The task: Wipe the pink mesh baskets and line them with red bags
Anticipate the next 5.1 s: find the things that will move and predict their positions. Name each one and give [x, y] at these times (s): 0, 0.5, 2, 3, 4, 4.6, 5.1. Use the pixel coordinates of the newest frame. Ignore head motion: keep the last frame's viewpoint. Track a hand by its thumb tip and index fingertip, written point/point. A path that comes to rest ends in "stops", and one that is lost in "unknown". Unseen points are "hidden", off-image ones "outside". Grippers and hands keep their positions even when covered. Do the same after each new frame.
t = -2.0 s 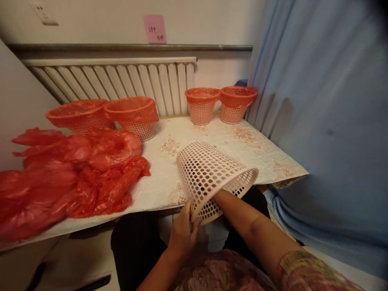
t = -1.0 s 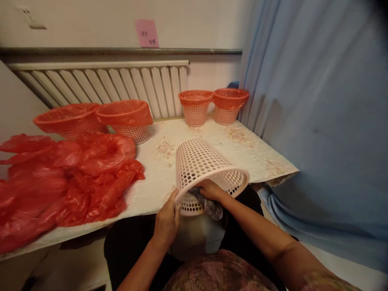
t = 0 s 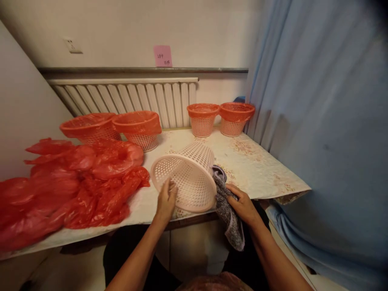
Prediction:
unlined pink mesh basket: [187, 175] [185, 170] [201, 168] [198, 166] [200, 170] [206, 170] [200, 166]
gray cleaning cloth: [227, 206] [219, 215] [223, 159] [207, 163] [229, 160] [184, 171] [192, 165]
left hand: [175, 186]/[171, 177] [190, 179]/[192, 176] [192, 183]/[193, 185] [190, 185]/[191, 184] [188, 181]/[188, 179] [189, 180]/[189, 177] [192, 190]/[192, 185]
right hand: [228, 196]/[221, 186] [221, 203]/[211, 193] [226, 157]/[221, 152] [211, 161]/[205, 154] [233, 156]/[228, 151] [187, 172]/[179, 161] [194, 165]/[187, 157]

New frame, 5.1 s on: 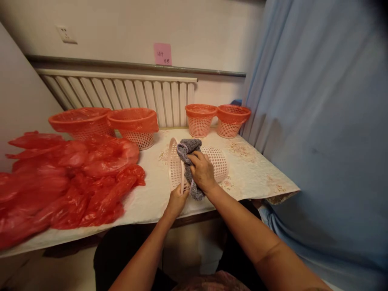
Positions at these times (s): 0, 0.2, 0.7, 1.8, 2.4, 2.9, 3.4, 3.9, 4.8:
unlined pink mesh basket: [198, 165] [194, 164] [195, 165] [193, 172] [196, 170] [189, 171] [192, 170] [199, 171] [192, 173]
gray cleaning cloth: [191, 163] [202, 158] [225, 162] [225, 162] [183, 174] [198, 166] [226, 166] [183, 178] [219, 169]
left hand: [189, 189]/[190, 184] [189, 185]/[189, 182] [191, 188]/[192, 185] [190, 187]/[189, 185] [189, 187]/[190, 182] [187, 195]/[187, 191] [188, 197]/[188, 189] [188, 196]/[188, 188] [188, 193]/[187, 187]
right hand: [193, 164]/[186, 155] [205, 157]/[199, 152] [228, 158]/[224, 152] [229, 158]/[224, 153] [185, 172]/[177, 162] [200, 164]/[193, 157] [228, 162]/[225, 155] [184, 177]/[175, 165] [222, 165]/[217, 159]

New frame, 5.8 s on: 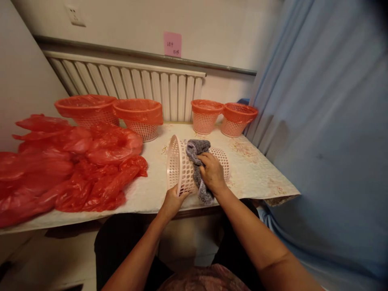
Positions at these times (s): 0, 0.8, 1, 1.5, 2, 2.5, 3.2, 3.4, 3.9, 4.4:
unlined pink mesh basket: [194, 166] [196, 167] [203, 168] [197, 170] [198, 170] [202, 167] [198, 168] [195, 166] [200, 167] [195, 164]
gray cleaning cloth: [199, 167] [216, 166] [196, 171] [212, 166] [233, 168] [188, 171] [232, 172] [225, 170] [188, 175] [223, 166]
left hand: [188, 192]/[188, 186] [195, 191]/[196, 185] [197, 191]/[199, 185] [195, 192]/[194, 186] [192, 196]/[194, 189] [190, 193]/[194, 188] [189, 192]/[192, 187] [189, 191]/[192, 186] [188, 185]/[191, 183] [189, 184]/[191, 178]
right hand: [202, 166]/[195, 157] [218, 161]/[212, 153] [198, 167]/[189, 157] [215, 164]/[208, 157] [237, 164]/[233, 157] [189, 169]/[181, 156] [237, 168]/[234, 161] [229, 166]/[225, 158] [190, 173]/[184, 161] [226, 164]/[222, 157]

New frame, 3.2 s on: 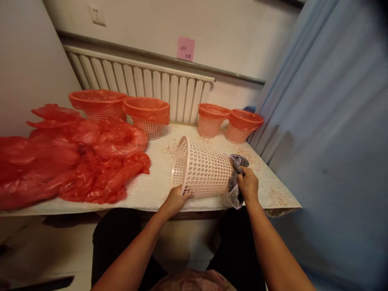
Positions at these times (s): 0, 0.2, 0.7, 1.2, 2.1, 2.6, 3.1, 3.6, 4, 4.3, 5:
gray cleaning cloth: [235, 178] [228, 174] [192, 176] [226, 171] [190, 176] [227, 171] [229, 173] [187, 173] [221, 174] [233, 179] [190, 177]
left hand: [192, 193]/[194, 188] [192, 192]/[194, 188] [191, 186]/[194, 184] [192, 185]/[194, 180] [192, 191]/[196, 189] [190, 190]/[192, 187] [188, 191]/[191, 187] [189, 185]/[192, 183] [189, 187]/[190, 183] [189, 188]/[190, 182] [191, 193]/[195, 191]
right hand: [241, 174]/[238, 167] [233, 171]/[230, 162] [195, 174]/[189, 161] [230, 169]/[226, 161] [194, 170]/[187, 157] [229, 168]/[225, 160] [234, 169]/[233, 161] [191, 169]/[185, 156] [225, 172]/[220, 163] [238, 177]/[235, 168] [193, 173]/[187, 160]

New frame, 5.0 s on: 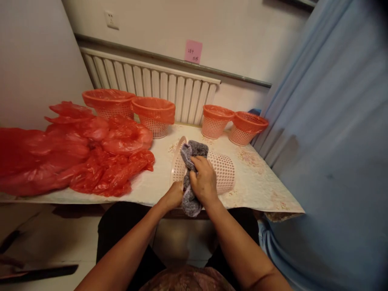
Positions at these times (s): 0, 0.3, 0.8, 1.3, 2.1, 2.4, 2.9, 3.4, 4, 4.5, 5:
unlined pink mesh basket: [206, 168] [200, 169] [202, 169] [199, 167] [202, 167] [201, 166] [207, 165] [198, 163] [195, 158] [190, 154] [190, 156]
gray cleaning cloth: [192, 175] [204, 171] [234, 179] [206, 174] [234, 181] [229, 178] [193, 172] [204, 164] [227, 164] [217, 157] [181, 154]
left hand: [192, 191]/[196, 189] [190, 187]/[191, 183] [191, 186]/[191, 182] [193, 184]/[193, 180] [192, 184]/[193, 179] [192, 182]/[193, 179] [191, 179]/[194, 176] [188, 186]/[190, 184] [185, 182]/[187, 184] [182, 178]/[183, 180] [179, 174]/[182, 175]
right hand: [195, 171]/[190, 158] [209, 171]/[202, 160] [239, 176]/[237, 167] [210, 171]/[206, 160] [238, 178]/[235, 170] [234, 173]/[231, 165] [196, 170]/[190, 158] [208, 166]/[203, 156] [230, 160]/[228, 154] [218, 150]/[216, 145] [184, 155]/[180, 144]

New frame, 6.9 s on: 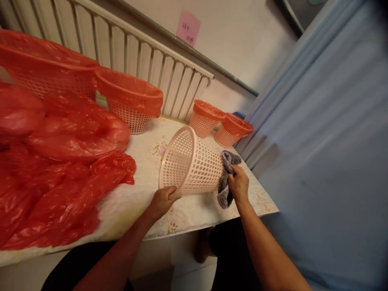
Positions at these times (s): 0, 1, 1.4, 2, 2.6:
gray cleaning cloth: [226, 177] [197, 171] [216, 177] [208, 173] [201, 170]
right hand: [230, 174]/[226, 166] [201, 166]/[194, 154] [220, 178]/[216, 168] [212, 168]/[206, 158] [206, 168]/[201, 157]

